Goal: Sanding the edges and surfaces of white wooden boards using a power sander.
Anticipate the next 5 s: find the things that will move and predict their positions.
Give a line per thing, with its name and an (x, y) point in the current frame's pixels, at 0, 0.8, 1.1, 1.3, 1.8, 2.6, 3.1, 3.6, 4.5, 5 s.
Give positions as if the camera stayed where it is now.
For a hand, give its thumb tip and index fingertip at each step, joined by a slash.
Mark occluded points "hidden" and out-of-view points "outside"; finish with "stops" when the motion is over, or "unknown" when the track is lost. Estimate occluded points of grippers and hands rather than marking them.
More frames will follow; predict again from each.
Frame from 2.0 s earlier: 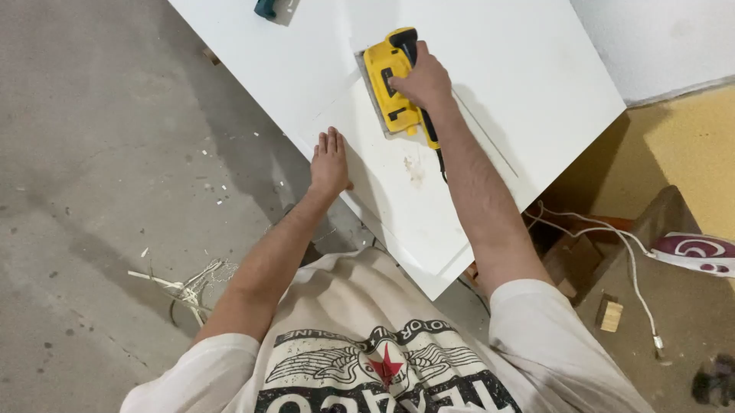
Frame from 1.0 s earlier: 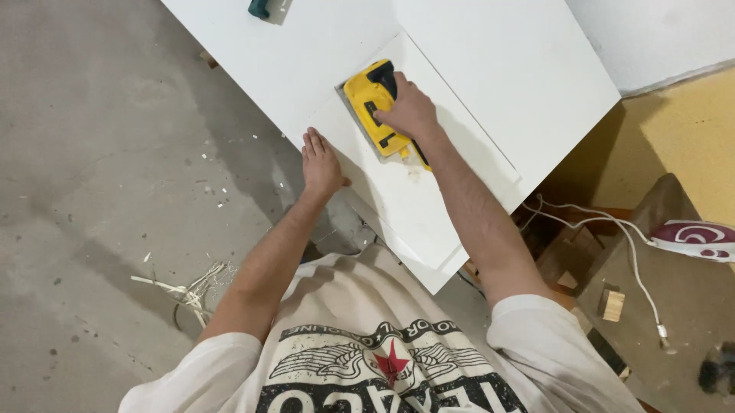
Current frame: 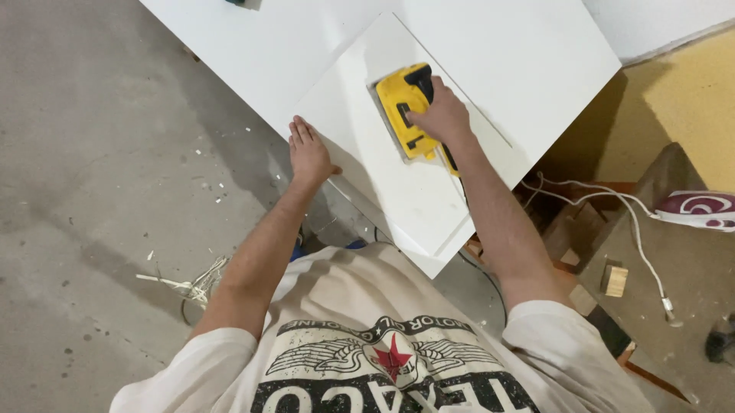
yellow and black power sander: (410, 111) (419, 148) (434, 135) (424, 160) (459, 116) (475, 137) (429, 70) (394, 54) (498, 153) (481, 179)
left hand: (342, 174)/(307, 126) (342, 175)/(307, 125) (343, 175)/(307, 125) (342, 175)/(307, 125) (344, 174)/(306, 122) (343, 174)/(306, 122) (344, 174)/(307, 123) (342, 173)/(317, 118) (342, 173)/(322, 115) (345, 173)/(326, 116)
right hand: (406, 117)/(429, 83) (420, 160)/(438, 124) (432, 144)/(456, 110) (423, 178)/(441, 139) (460, 119)/(479, 91) (477, 143)/(498, 114) (427, 74)/(446, 38) (391, 58)/(408, 27) (498, 160)/(518, 139) (479, 189)/(502, 161)

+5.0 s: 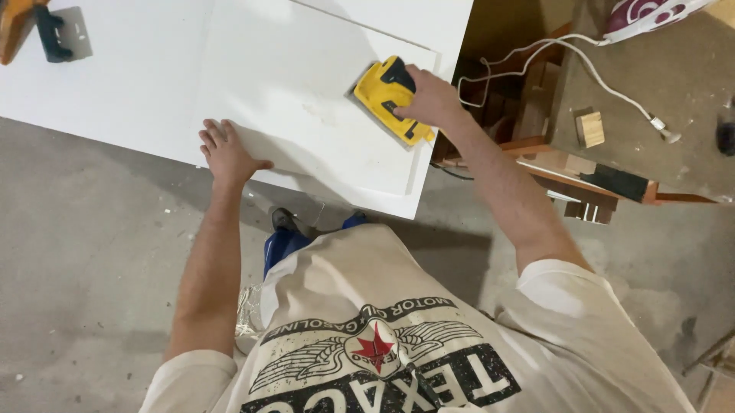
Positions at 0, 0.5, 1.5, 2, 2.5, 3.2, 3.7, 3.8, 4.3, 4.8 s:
yellow and black power sander: (393, 101) (374, 128) (353, 165) (336, 169) (322, 165) (364, 156) (327, 126) (337, 127) (313, 113) (387, 56)
left hand: (272, 164)/(220, 121) (273, 167)/(221, 122) (273, 168)/(222, 123) (246, 143)/(221, 121) (242, 141)/(225, 120) (234, 152)/(225, 121) (262, 149)/(227, 121) (262, 152)/(231, 126) (275, 161)/(227, 121) (277, 163)/(226, 123)
right hand: (394, 113)/(404, 71) (376, 148)/(382, 101) (366, 186)/(363, 148) (349, 188)/(341, 145) (333, 184)/(322, 139) (370, 171)/(371, 123) (331, 142)/(331, 94) (342, 144)/(341, 100) (312, 125)/(313, 81) (379, 49)/(398, 22)

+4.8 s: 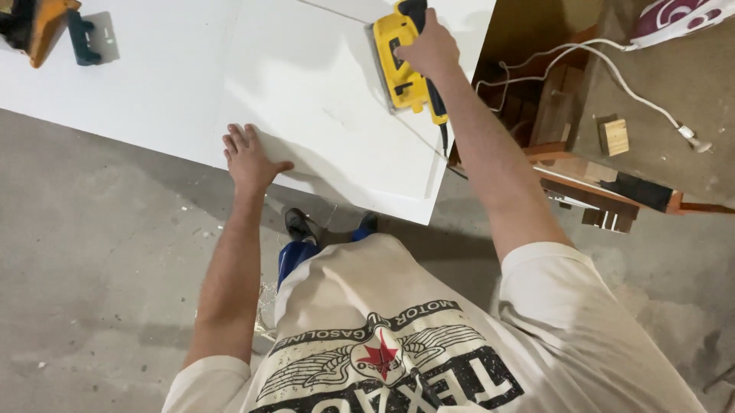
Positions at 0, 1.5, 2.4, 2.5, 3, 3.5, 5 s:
yellow and black power sander: (407, 60) (334, 55) (236, 94) (236, 109) (266, 146) (285, 143) (286, 138)
left hand: (293, 165)/(243, 125) (294, 165)/(247, 123) (233, 168)/(214, 156) (204, 157)/(191, 143) (239, 80)/(253, 106) (256, 89)/(271, 111) (254, 83)/(268, 104)
right hand: (398, 52)/(418, 26) (327, 54)/(343, 13) (233, 102)/(227, 56) (236, 119)/(228, 74) (258, 163)/(250, 110) (319, 160)/(345, 149) (318, 154)/(336, 142)

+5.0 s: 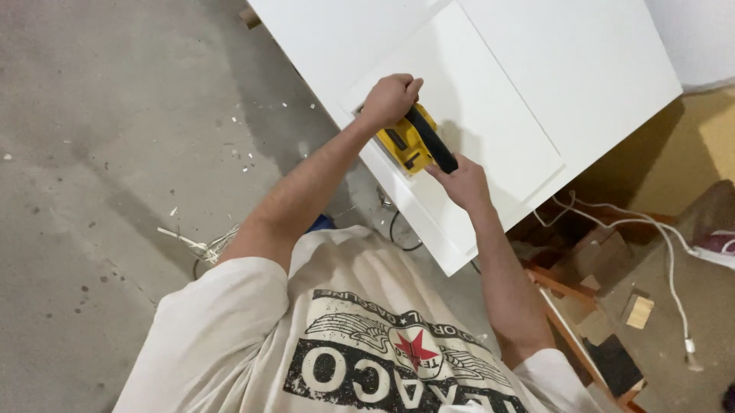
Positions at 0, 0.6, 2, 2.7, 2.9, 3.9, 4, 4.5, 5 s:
yellow and black power sander: (409, 134) (464, 195) (455, 195) (490, 223) (485, 218) (500, 217) (506, 205) (526, 186) (533, 182)
left hand: (421, 78)/(415, 100) (479, 163)/(465, 170) (459, 154)/(448, 165) (499, 190)/(483, 195) (494, 185)/(480, 190) (507, 184)/(493, 189) (514, 165)/(496, 174) (534, 145)/(518, 155) (543, 142)/(525, 152)
right hand: (426, 164)/(440, 165) (475, 226)/(490, 231) (467, 225)/(479, 229) (501, 250)/(511, 257) (497, 249)/(505, 248) (510, 248)/(517, 248) (517, 235)/(527, 240) (540, 212)/(556, 212) (546, 209)/(560, 211)

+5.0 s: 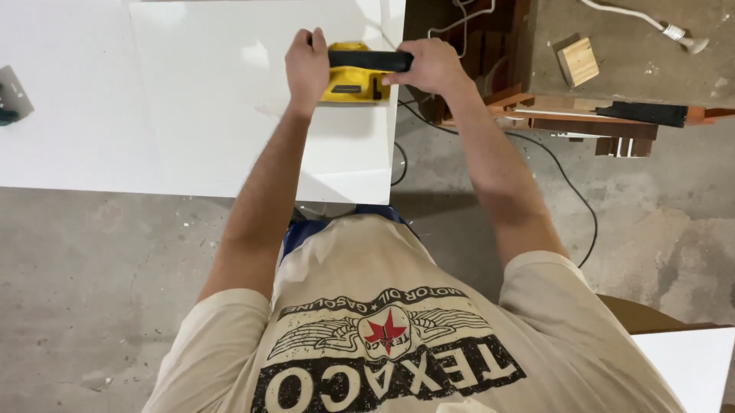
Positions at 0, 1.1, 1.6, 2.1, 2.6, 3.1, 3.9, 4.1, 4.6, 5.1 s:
yellow and black power sander: (350, 71) outside (307, 37) (298, 92) (305, 116) (288, 118) (270, 123) (289, 127) (272, 127) (276, 97)
left hand: (316, 30)/(317, 53) outside outside/(269, 16) (263, 45)/(267, 63) (300, 56)/(307, 64) (285, 64)/(298, 73) (269, 68)/(279, 77) (290, 79)/(301, 88) (270, 71)/(283, 80) (275, 36)/(282, 45)
right hand: (383, 82)/(400, 67) outside (337, 44)/(359, 30) (333, 109)/(343, 103) (344, 144)/(362, 149) (323, 152)/(342, 160) (298, 155)/(320, 160) (317, 169)/(337, 172) (304, 165)/(326, 171) (303, 132)/(321, 134)

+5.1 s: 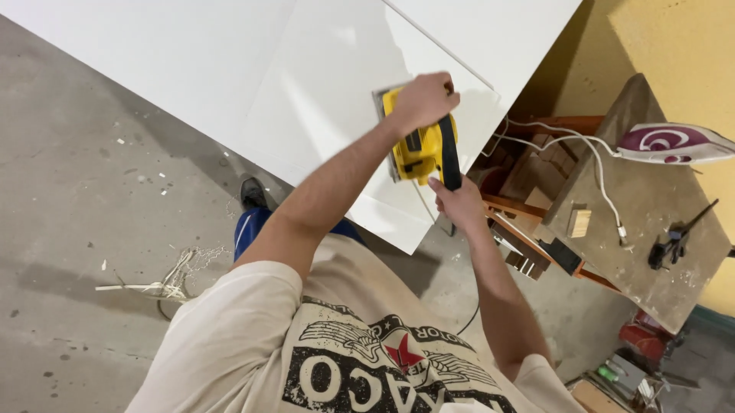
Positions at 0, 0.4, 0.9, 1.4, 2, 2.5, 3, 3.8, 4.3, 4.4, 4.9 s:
yellow and black power sander: (418, 135) (411, 153) (398, 156) (438, 96) (460, 129) (432, 100) (428, 173) (367, 78) (339, 62) (337, 92) (411, 130)
left hand: (456, 94)/(449, 100) (447, 120)/(438, 124) (430, 125)/(419, 127) (479, 52)/(470, 55) (502, 96)/(495, 96) (466, 48)/(453, 55) (451, 148)/(441, 150) (374, 12)/(363, 23) unknown
right hand: (430, 180)/(437, 188) (424, 198)/(437, 215) (414, 205)/(427, 213) (446, 139)/(452, 144) (465, 169)/(469, 184) (446, 143)/(451, 145) (452, 215)/(462, 210) (397, 116)/(410, 113) (366, 94)/(385, 87) (367, 119)/(381, 107) (428, 153)/(440, 145)

